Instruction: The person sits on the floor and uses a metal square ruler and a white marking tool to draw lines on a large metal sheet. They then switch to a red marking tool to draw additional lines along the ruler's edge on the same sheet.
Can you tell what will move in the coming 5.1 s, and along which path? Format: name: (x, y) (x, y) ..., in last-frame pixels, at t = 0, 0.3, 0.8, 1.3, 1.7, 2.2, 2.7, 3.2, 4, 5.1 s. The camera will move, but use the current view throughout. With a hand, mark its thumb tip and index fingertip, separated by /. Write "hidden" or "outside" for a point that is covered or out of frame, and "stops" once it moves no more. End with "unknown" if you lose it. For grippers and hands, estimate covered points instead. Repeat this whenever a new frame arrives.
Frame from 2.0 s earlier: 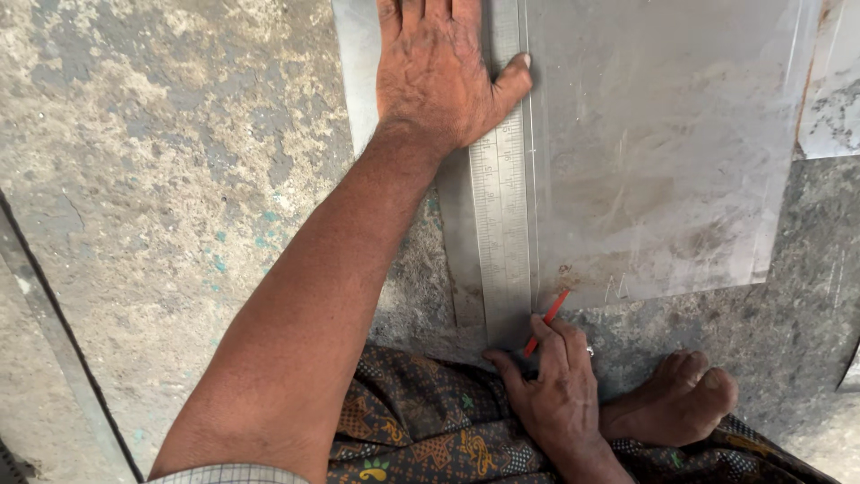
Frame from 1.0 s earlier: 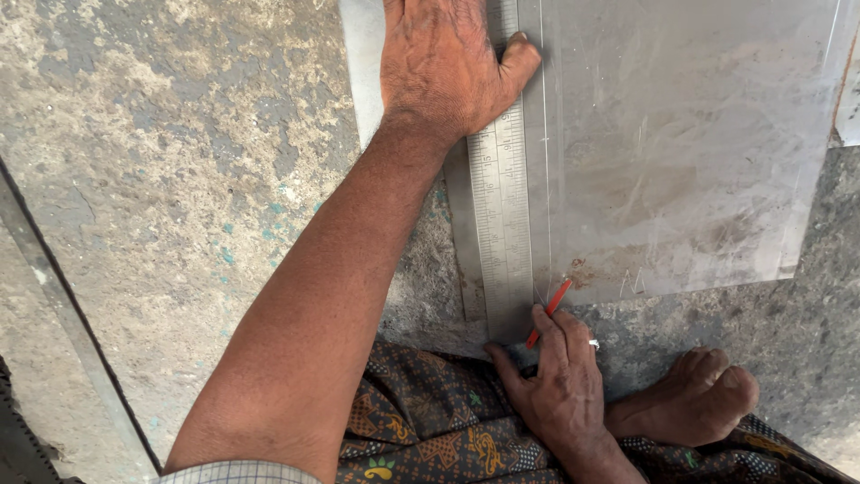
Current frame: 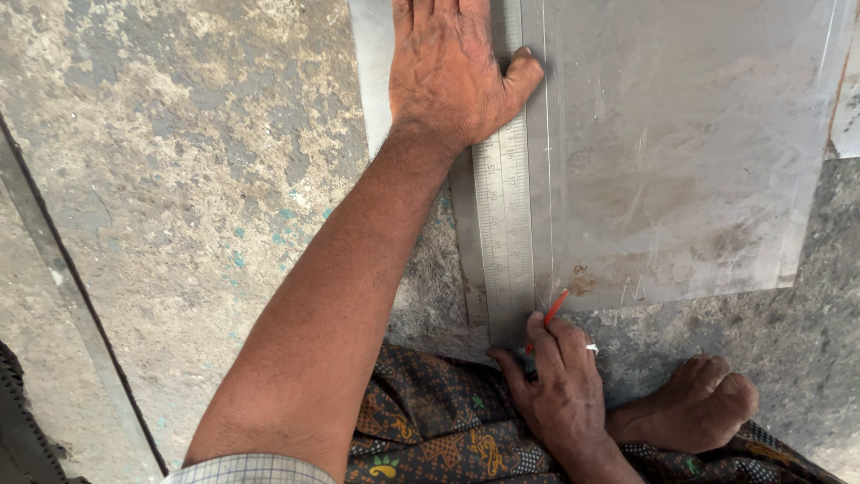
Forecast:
L-shaped steel square ruler: (501, 145) (502, 142) (497, 20) (501, 16) (496, 15) (493, 55) (492, 142) (487, 5) outside outside
red marking tool: (551, 315) (550, 311) (546, 311) (548, 308) (547, 306) (547, 311) (550, 314) (541, 299) outside (541, 104)
left hand: (527, 58)/outside (525, 62)/outside (519, 66)/outside (522, 63)/outside (524, 64)/outside (520, 70)/outside (513, 69)/outside (522, 68)/outside (524, 102)/outside (509, 73)/outside
right hand: (497, 357)/(534, 315) (498, 359)/(533, 318) (500, 359)/(529, 316) (501, 354)/(531, 312) (500, 354)/(531, 312) (500, 356)/(533, 315) (498, 361)/(536, 318) (494, 343)/(527, 302) outside (555, 134)/(547, 68)

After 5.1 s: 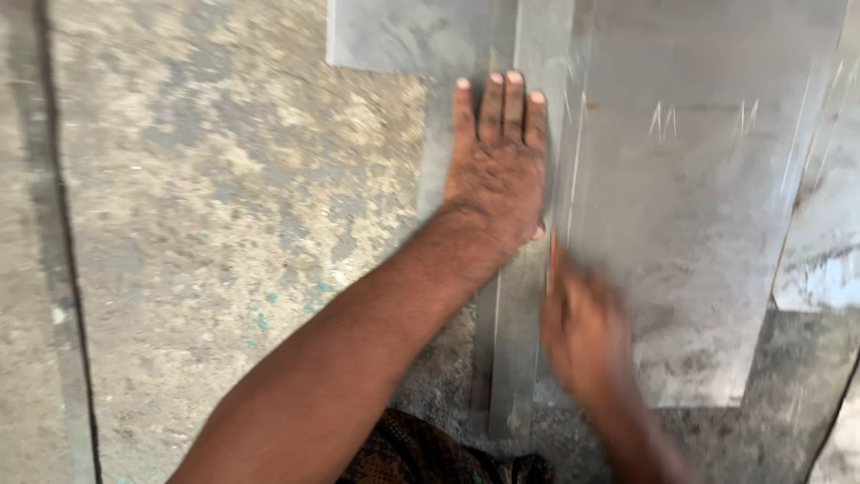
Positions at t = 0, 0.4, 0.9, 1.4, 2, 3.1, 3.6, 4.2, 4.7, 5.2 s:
L-shaped steel square ruler: (540, 87) (539, 253) (544, 252) (536, 250) (556, 181) (595, 177) (589, 181) (586, 184) (583, 173) (581, 172)
red marking tool: (554, 253) (560, 310) (563, 346) (560, 427) (557, 421) (585, 434) (582, 431) (578, 430) (572, 424) (570, 426)
left hand: (534, 231)/(533, 93) (542, 244)/(534, 102) (551, 237)/(540, 120) (547, 238)/(541, 102) (586, 229)/(511, 187) (608, 201)/(555, 119) (605, 205)/(549, 121) stops
right hand: (564, 278)/(560, 227) (566, 352)/(563, 311) (570, 391)/(572, 352) (560, 438)/(570, 412) (537, 449)/(585, 398) (562, 458)/(604, 423) (559, 452)/(602, 413) (556, 448)/(600, 410) (553, 448)/(594, 408) (552, 448)/(592, 411)

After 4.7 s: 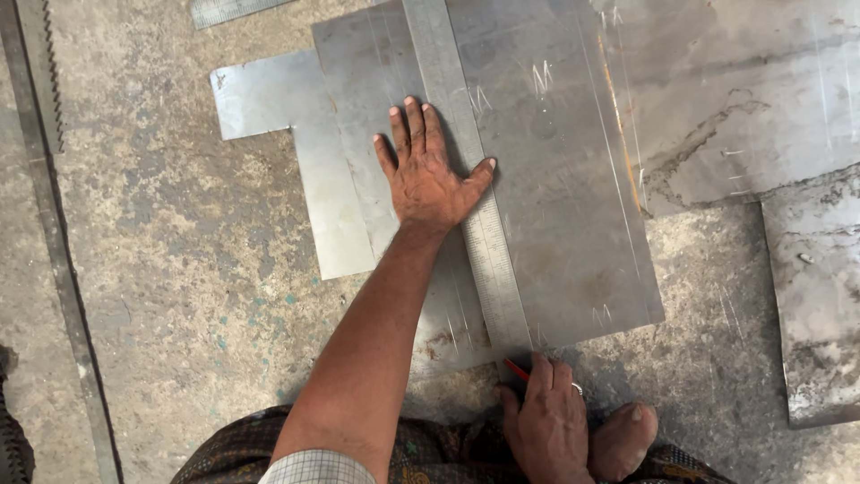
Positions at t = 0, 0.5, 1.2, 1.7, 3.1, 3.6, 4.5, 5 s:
L-shaped steel square ruler: (461, 141) (460, 141) (458, 146) (459, 144) (462, 146) (465, 146) (481, 132) (472, 114)
red marking tool: (519, 370) (519, 372) (518, 375) (518, 375) (515, 370) (519, 364) (526, 119) (482, 31)
left hand: (489, 166)/(421, 109) (488, 169)/(421, 108) (484, 168)/(419, 106) (482, 168)/(416, 106) (487, 170)/(424, 106) (498, 187)/(427, 111) (508, 270)/(482, 157) (504, 261)/(479, 154)
right hand: (503, 395)/(537, 352) (503, 395)/(539, 355) (502, 396)/(537, 356) (499, 396)/(538, 356) (498, 389)/(532, 351) (505, 384)/(536, 349) (531, 138)/(536, 135) (489, 43)/(484, 23)

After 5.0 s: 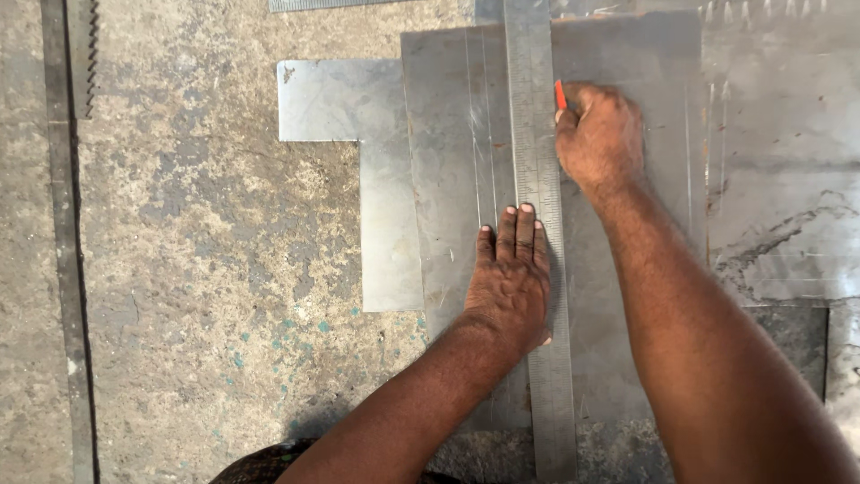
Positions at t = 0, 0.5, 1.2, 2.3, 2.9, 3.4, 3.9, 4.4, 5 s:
L-shaped steel square ruler: (536, 181) (536, 201) (546, 226) (533, 226) (532, 225) (534, 227) (533, 226) stops
red marking tool: (560, 98) (560, 148) (609, 439) (593, 441) (585, 438) (586, 441) (587, 438) (589, 437) (588, 425)
left hand: (543, 337)/(536, 222) (533, 336)/(532, 222) (548, 336)/(530, 215) (564, 275)/(497, 202) (564, 277)/(503, 199) (563, 276)/(503, 200) (559, 273)/(499, 197) (556, 270)/(497, 195) (569, 280)/(504, 194)
right hand: (565, 112)/(564, 91) (566, 153)/(562, 130) (602, 470)/(609, 421) (540, 476)/(579, 438) (534, 472)/(574, 437) (534, 474)/(574, 438) (537, 473)/(576, 437) (533, 472)/(577, 435) (535, 464)/(574, 426)

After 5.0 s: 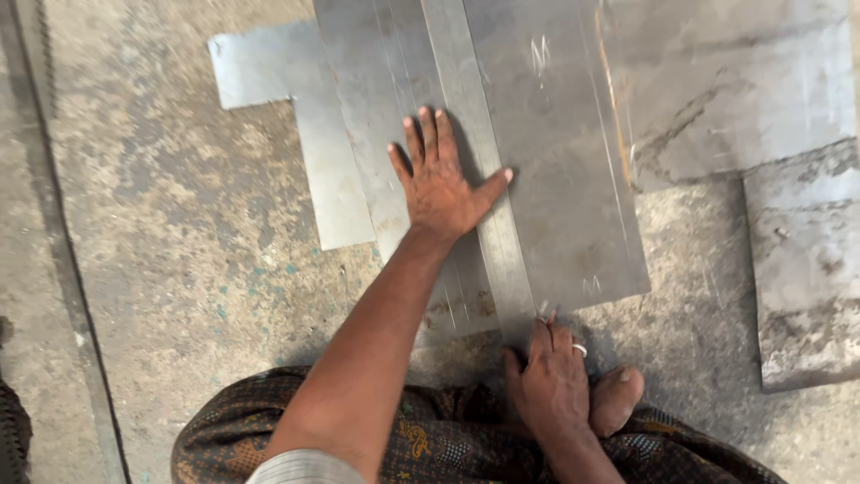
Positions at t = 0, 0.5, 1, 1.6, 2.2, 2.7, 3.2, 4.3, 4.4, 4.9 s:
L-shaped steel square ruler: (473, 132) (478, 119) (481, 112) (481, 122) (484, 122) (479, 117) (491, 104) (528, 85) stops
red marking tool: (551, 316) (563, 296) (513, 126) (511, 162) (540, 282) (555, 304) hidden hidden hidden hidden
left hand: (511, 182)/(441, 111) (507, 249)/(486, 140) (507, 245)/(490, 139) (497, 234)/(482, 134) (504, 245)/(485, 134) (498, 244)/(480, 128) (545, 222)/(501, 123) (556, 136)/(492, 82) stops
right hand: (507, 356)/(539, 319) (543, 320)/(551, 293) (521, 140)/(519, 122) (522, 190)/(514, 156) (545, 311)/(542, 274) (537, 333)/(546, 305) (525, 338)/(563, 309) (554, 332)/(595, 307) (554, 332)/(593, 309) (555, 331)/(594, 301)

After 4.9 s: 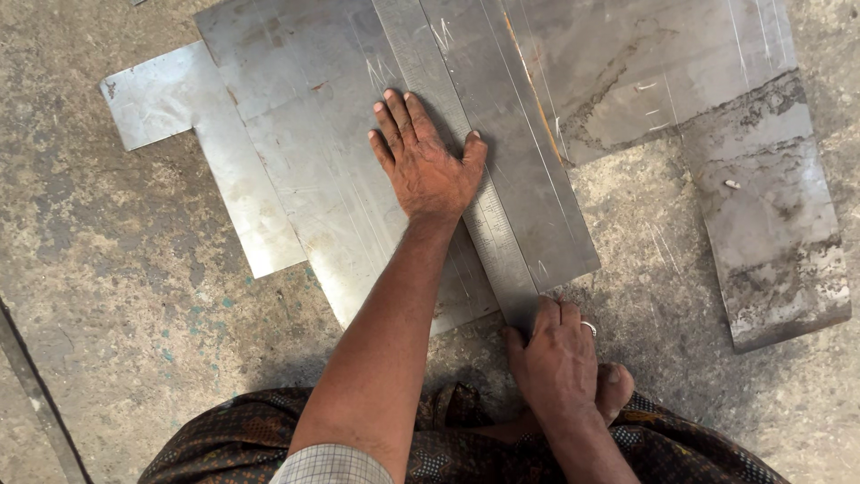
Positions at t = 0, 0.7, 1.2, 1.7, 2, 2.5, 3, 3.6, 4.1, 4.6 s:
L-shaped steel square ruler: (438, 101) (440, 100) (440, 95) (438, 96) (437, 92) (439, 91) (437, 91) (443, 91) (442, 91) (452, 88)
left hand: (474, 138)/(402, 98) (474, 138)/(403, 98) (477, 138)/(403, 97) (479, 140)/(407, 96) (477, 137)/(405, 94) (476, 134)/(404, 91) (474, 134)/(402, 93) (478, 136)/(407, 94) (502, 204)/(440, 113) (503, 220)/(453, 111)
right hand: (510, 334)/(546, 298) (512, 332)/(549, 292) (512, 332)/(540, 298) (510, 330)/(541, 299) (511, 329)/(542, 296) (512, 326)/(542, 293) (510, 326)/(540, 292) (509, 329)/(541, 293) (517, 326)/(543, 297) (545, 230)/(548, 193)

